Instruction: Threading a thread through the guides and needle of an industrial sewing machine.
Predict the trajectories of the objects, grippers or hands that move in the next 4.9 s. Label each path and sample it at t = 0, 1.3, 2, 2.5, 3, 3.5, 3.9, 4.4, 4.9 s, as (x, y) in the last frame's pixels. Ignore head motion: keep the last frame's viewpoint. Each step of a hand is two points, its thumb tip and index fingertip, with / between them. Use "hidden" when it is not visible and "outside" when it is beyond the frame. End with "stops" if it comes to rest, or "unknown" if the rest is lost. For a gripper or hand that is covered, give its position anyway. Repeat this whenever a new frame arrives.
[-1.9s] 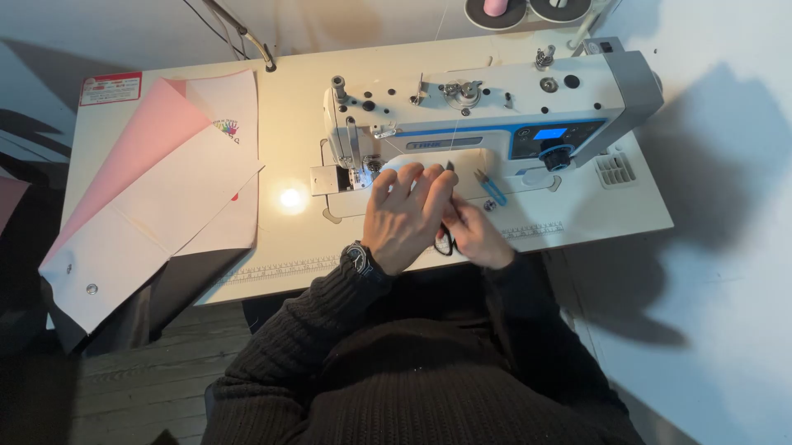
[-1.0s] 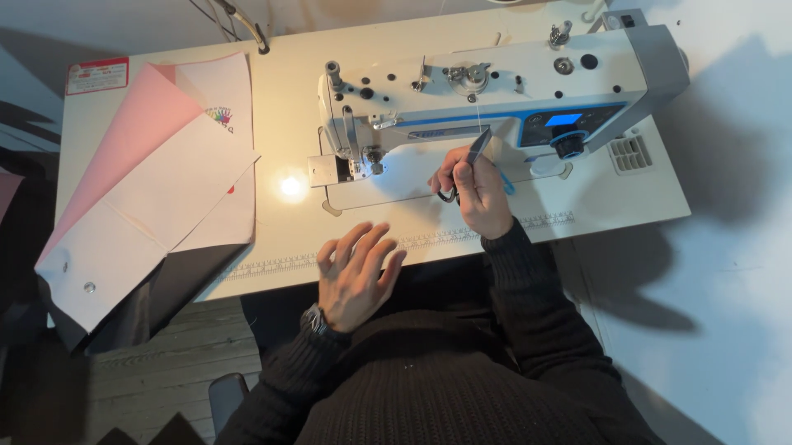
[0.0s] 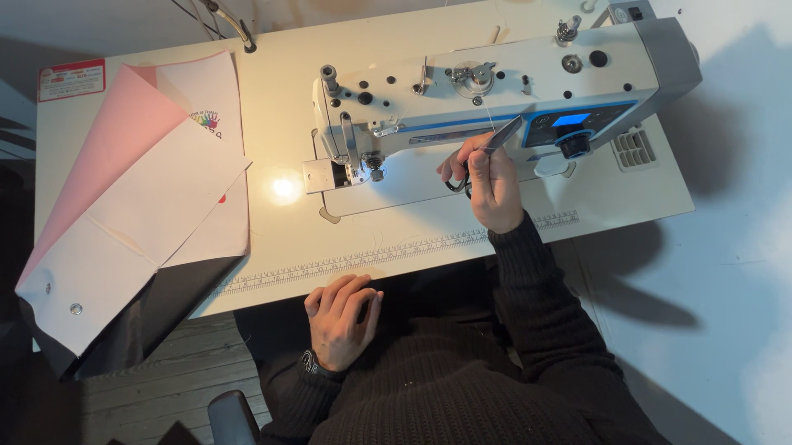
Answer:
large black-handled scissors: (485, 151) (513, 140) (499, 144) (502, 137) (496, 143) (493, 160) (501, 166) (510, 173) (512, 173)
strand of pink thread: (490, 117) hidden hidden hidden (496, 98) (492, 118) (496, 129) (504, 137) (507, 135)
left hand: (378, 295)/(371, 292) (380, 298)/(372, 293) (475, 257)/(466, 205) (461, 202)/(448, 180) (475, 200)/(453, 152) (474, 215)/(465, 153) (462, 202)/(465, 160) (461, 199)/(465, 168) (462, 200)/(465, 172)
right hand: (475, 156)/(462, 157) (467, 145)/(490, 150) (465, 147)/(484, 152) (467, 141)/(485, 146) (460, 141)/(479, 146) (461, 174)/(475, 156) (470, 171)/(468, 143) (470, 175)/(468, 167) (469, 176)/(467, 169)

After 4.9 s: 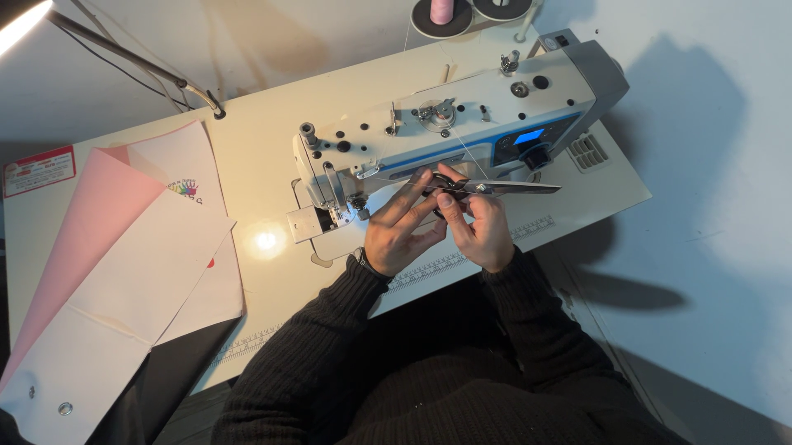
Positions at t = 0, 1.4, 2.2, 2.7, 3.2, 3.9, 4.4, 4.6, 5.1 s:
large black-handled scissors: (483, 188) (486, 188) (509, 189) (540, 181) (563, 170) (559, 177) (574, 174) stops
strand of pink thread: (470, 155) (457, 153) (471, 153) (488, 140) (500, 143) (499, 147) (504, 145) stops
left hand: (442, 221)/(440, 194) (446, 219)/(441, 194) (456, 217)/(444, 206) (451, 219)/(445, 215) stops
right hand: (444, 198)/(441, 191) (447, 197)/(438, 183) (466, 186)/(453, 176) (499, 178)/(494, 170) (514, 175)/(511, 171) (514, 179)/(511, 174) (525, 175)/(522, 172) stops

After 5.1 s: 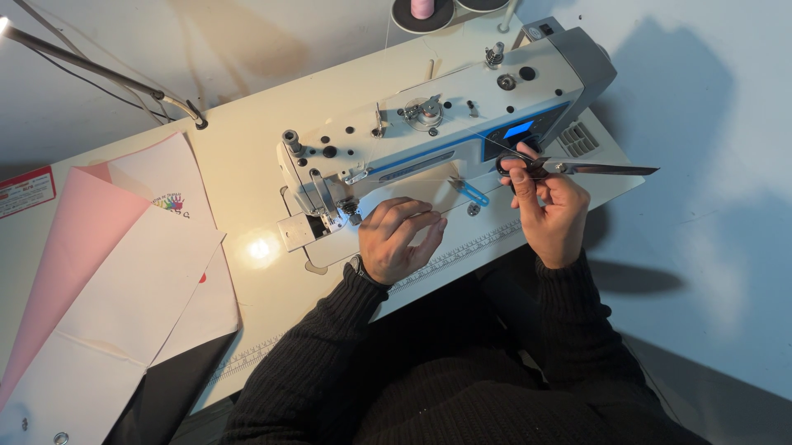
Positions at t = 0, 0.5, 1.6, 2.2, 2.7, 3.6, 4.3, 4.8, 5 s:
left hand: (440, 220)/(433, 216) (441, 221)/(432, 218) (441, 220)/(432, 216) (441, 219)/(432, 218) (448, 231)/(434, 194) stops

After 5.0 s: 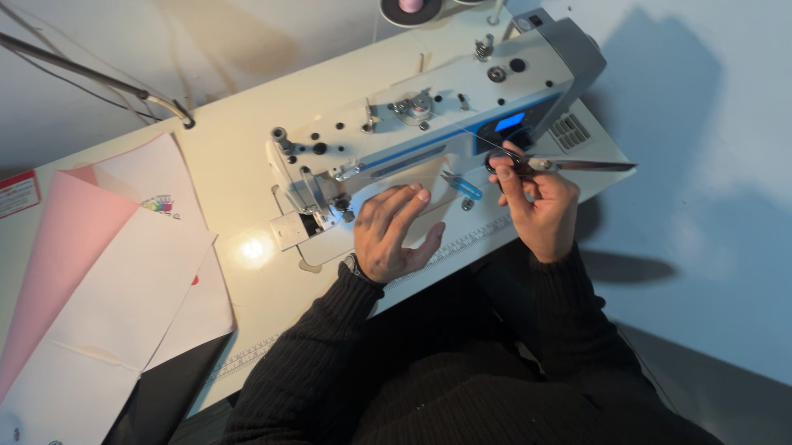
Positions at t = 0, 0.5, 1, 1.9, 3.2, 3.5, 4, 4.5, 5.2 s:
large black-handled scissors: (548, 164) (546, 166) (547, 169) (558, 168) (581, 171) (579, 173) (572, 175) (564, 178) (563, 179)
right hand: (502, 168)/(500, 162) (500, 168)/(496, 161) (499, 169)/(496, 164) (506, 168)/(503, 167) (528, 166)/(534, 155) (526, 168)/(532, 157) (520, 173)/(525, 162) (514, 177)/(517, 168) (513, 179)/(517, 168)

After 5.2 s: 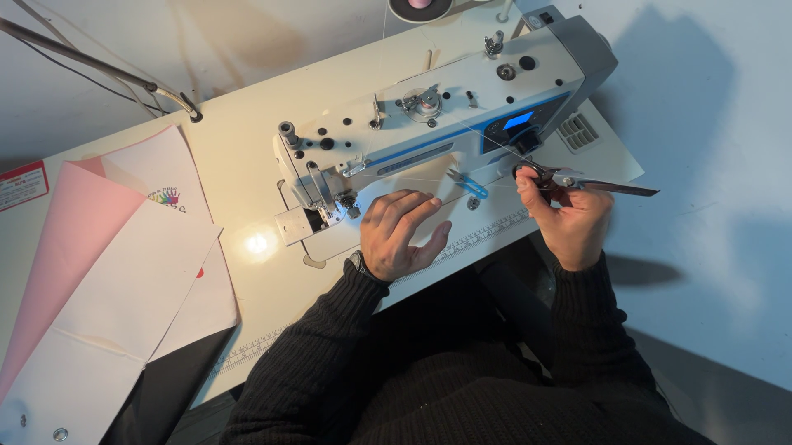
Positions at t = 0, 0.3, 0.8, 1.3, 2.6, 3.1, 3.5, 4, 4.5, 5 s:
left hand: (445, 221)/(434, 201) (444, 221)/(434, 202) (444, 221)/(433, 202) (444, 222)/(434, 204) (445, 221)/(434, 202) (444, 221)/(434, 202) (445, 221)/(434, 202) (445, 222)/(433, 201) (446, 223)/(408, 190) (446, 223)/(406, 189)

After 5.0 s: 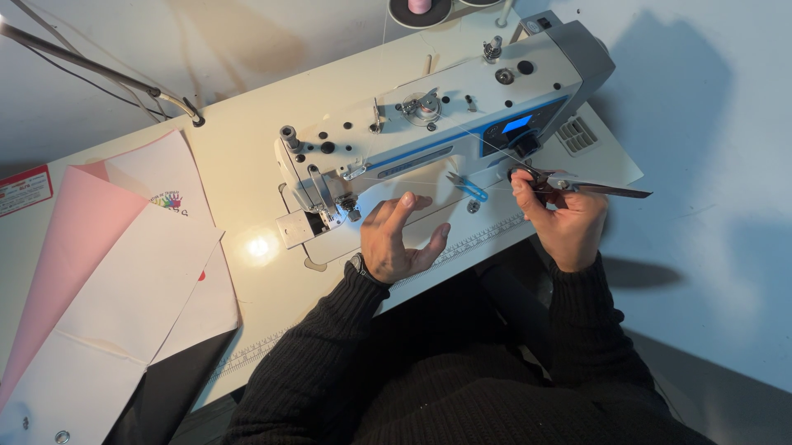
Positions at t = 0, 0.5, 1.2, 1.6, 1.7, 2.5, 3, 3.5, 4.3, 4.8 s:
large black-handled scissors: (568, 184) (569, 184) (570, 185) (561, 188) (556, 189) (502, 221) (499, 226) (516, 212) (560, 197) (565, 197)
strand of pink thread: (490, 145) (491, 145) (491, 146) (486, 148) (483, 149) (450, 159) (449, 159) (455, 155) (482, 152) (482, 152)
left hand: (445, 224)/(405, 191) (445, 224)/(405, 191) (444, 224)/(405, 191) (443, 224)/(406, 191) (443, 224)/(406, 191) (442, 226)/(403, 194) (440, 226)/(404, 200) (442, 228)/(416, 215) (443, 227)/(422, 216) (445, 228)/(423, 216)
right hand: (518, 183)/(522, 173) (520, 183)/(524, 172) (520, 183)/(524, 172) (512, 185)/(516, 176) (505, 187)/(511, 177) (456, 219)/(465, 205) (454, 224)/(463, 209) (471, 209)/(481, 197) (509, 193)/(551, 167) (508, 196)/(553, 170)

